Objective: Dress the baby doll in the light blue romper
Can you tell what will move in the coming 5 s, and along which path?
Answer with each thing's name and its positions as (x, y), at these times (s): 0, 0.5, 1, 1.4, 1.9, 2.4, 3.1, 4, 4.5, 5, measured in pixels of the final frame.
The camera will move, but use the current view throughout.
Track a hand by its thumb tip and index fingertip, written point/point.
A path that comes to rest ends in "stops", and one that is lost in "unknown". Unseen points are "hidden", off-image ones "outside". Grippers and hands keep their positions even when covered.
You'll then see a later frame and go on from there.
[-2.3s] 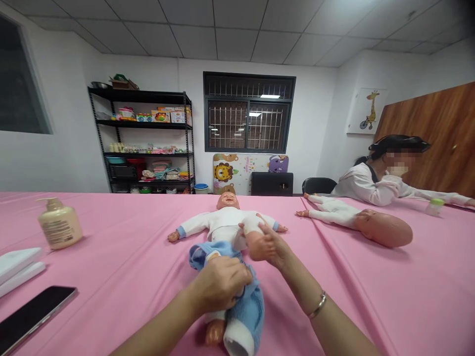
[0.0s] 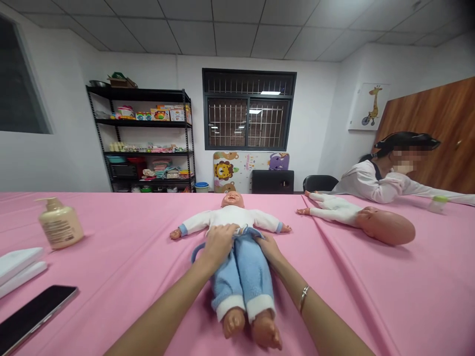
baby doll in white top with blue cuffs: (232, 222) (234, 218) (233, 228) (234, 224) (233, 223) (232, 224) (236, 231) stops
light blue romper: (242, 265) (239, 257) (237, 272) (235, 266) (235, 260) (236, 271) (242, 282) (238, 277) (240, 273) (246, 272)
left hand: (230, 237)/(237, 228) (220, 242)/(222, 230) (216, 249)/(211, 255) (217, 236)/(218, 234) unknown

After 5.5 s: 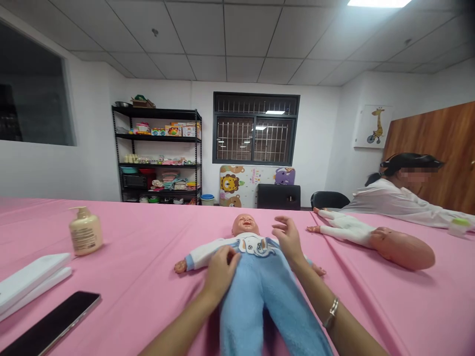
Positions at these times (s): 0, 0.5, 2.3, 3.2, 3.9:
light blue romper: (262, 287) (270, 288) (259, 293) (262, 292) (265, 301)
left hand: (235, 253)/(234, 256) (234, 264)/(231, 248) (188, 247)/(181, 238) (275, 259)/(277, 258) (277, 250)/(281, 238)
right hand: (271, 230)/(273, 221) (193, 271)/(187, 259) (263, 225)/(266, 222) (282, 255)/(281, 256) (300, 239)/(308, 227)

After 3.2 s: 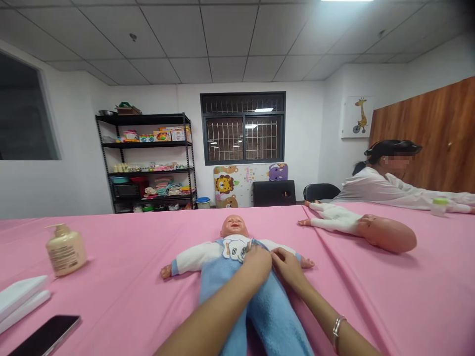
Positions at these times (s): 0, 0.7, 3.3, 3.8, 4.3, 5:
light blue romper: (254, 295) (254, 305) (241, 292) (242, 299) (239, 293) (241, 290)
left hand: (263, 260)/(267, 258) (263, 251)/(268, 238) (224, 241)/(220, 238) (205, 284)/(211, 282) (210, 264)/(213, 264) (203, 267)/(210, 263)
right hand: (272, 255)/(271, 256) (286, 237)/(294, 224) (268, 246)/(264, 257) (268, 272)/(270, 272) (263, 258)/(261, 256) (240, 274)/(252, 276)

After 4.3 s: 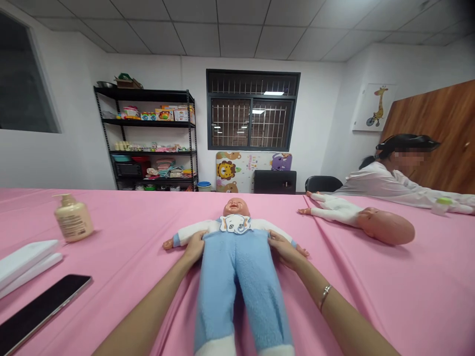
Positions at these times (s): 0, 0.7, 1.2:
right hand: (263, 240)/(260, 238) (241, 252)/(252, 255) (211, 334)/(206, 338)

